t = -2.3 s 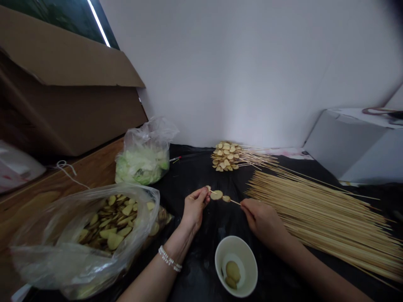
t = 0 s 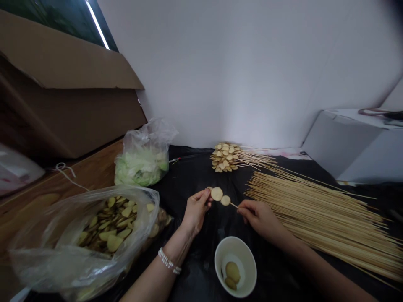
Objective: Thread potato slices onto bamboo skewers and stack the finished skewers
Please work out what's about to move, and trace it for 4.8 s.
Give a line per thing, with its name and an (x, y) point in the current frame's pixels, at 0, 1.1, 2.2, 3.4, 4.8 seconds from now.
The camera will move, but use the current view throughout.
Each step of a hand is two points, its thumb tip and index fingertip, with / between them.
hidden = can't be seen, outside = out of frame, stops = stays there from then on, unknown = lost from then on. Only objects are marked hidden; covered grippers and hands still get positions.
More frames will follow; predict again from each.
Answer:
bamboo skewer with potato slices: (225, 200) (270, 156) (240, 148) hidden hidden
potato slice: (209, 190) (258, 145) hidden hidden hidden
pale potato slice: hidden (207, 214) (201, 207) (206, 207) (206, 209)
left hand: (212, 190)/(215, 193) (215, 197)/(218, 194) (206, 194)/(209, 188) (211, 202)/(212, 187) (191, 186)/(213, 184)
right hand: (239, 210)/(239, 219) (285, 167)/(280, 167) (254, 158)/(250, 159) (304, 203)/(293, 203) (213, 209)/(208, 211)

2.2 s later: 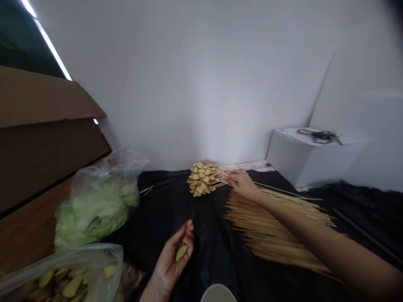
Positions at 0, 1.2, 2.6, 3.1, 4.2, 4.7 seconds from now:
bamboo skewer: hidden hidden (188, 247) (196, 225) (215, 224) (210, 233)
small potato slice: hidden hidden hidden (193, 241) (194, 233) (193, 232)
pale potato slice: (181, 252) (188, 249) (187, 252) (189, 249) stops
left hand: (186, 232)/(189, 223) (192, 241)/(193, 220) (167, 228)/(193, 217) (173, 228)/(196, 218) (195, 235)/(194, 220) (191, 232)/(190, 221)
right hand: (231, 180)/(227, 182) (279, 221)/(271, 222) (195, 253)/(190, 257) (199, 234)/(197, 238) (221, 229)/(220, 231) (224, 243)/(213, 232)

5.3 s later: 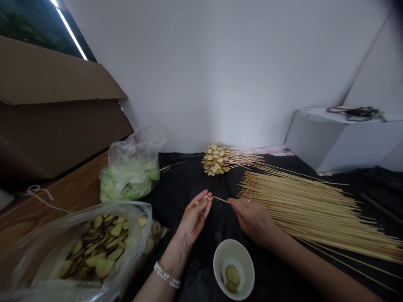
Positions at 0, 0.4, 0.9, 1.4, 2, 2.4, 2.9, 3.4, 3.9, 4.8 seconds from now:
left hand: (208, 201)/(206, 191) (204, 200)/(203, 192) (205, 201)/(205, 193) (206, 200)/(206, 194) (207, 200)/(205, 194) (207, 199)/(206, 193) (207, 199)/(206, 195) (208, 199)/(206, 194) (210, 200)/(208, 195) (212, 202)/(212, 198)
right hand: (235, 209)/(228, 204) (235, 212)/(224, 203) (236, 212)/(224, 203) (236, 212)/(225, 203) (235, 212)/(225, 203) (235, 213)/(225, 204) (235, 213)/(224, 204) (235, 212)/(225, 204) (234, 212)/(224, 208) (231, 211)/(227, 216)

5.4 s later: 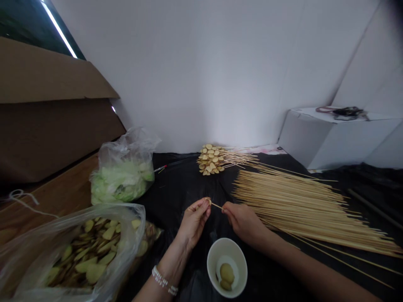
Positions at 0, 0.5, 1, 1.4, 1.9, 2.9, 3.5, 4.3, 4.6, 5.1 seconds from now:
small potato slice: (208, 201) (206, 200) (208, 201) (209, 202) (204, 199) (211, 203) (216, 203) (221, 203) stops
pale potato slice: hidden hidden hidden hidden hidden hidden hidden (197, 209) (196, 207) (197, 199)
left hand: (210, 202)/(209, 200) (207, 200)/(205, 198) (211, 202)/(208, 200) (213, 204)/(210, 202) (205, 200)/(203, 198) (215, 205)/(214, 205) (207, 199)/(209, 198) (197, 199)/(199, 194) (196, 205)/(198, 191) (201, 201)/(201, 194)

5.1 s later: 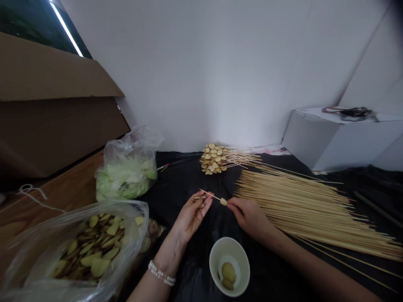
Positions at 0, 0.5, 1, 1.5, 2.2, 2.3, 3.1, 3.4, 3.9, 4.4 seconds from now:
small potato piece: hidden (196, 209) (200, 230) stops
left hand: (204, 200)/(204, 193) (198, 195)/(198, 191) (195, 195)/(195, 191) (196, 196)/(196, 191) (196, 194)/(198, 193) (196, 195)/(197, 193) (200, 195)/(198, 194) (201, 195)/(199, 194) (199, 194)/(200, 193) (195, 193)/(194, 191)

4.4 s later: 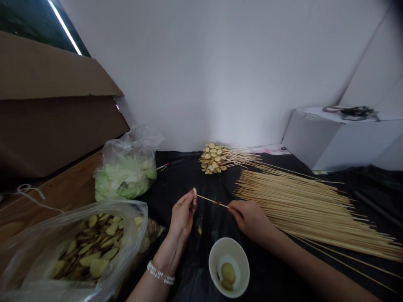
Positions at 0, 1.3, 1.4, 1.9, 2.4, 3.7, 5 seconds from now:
pale potato slice: (195, 193) (197, 192) (197, 191) (200, 194) (199, 192) (201, 191) (203, 194)
left hand: (194, 193)/(194, 191) (198, 194)/(198, 193) (198, 194)/(198, 193) (201, 195)/(201, 194) (198, 195)/(199, 193) (202, 195)/(202, 193) (204, 196)/(207, 193)

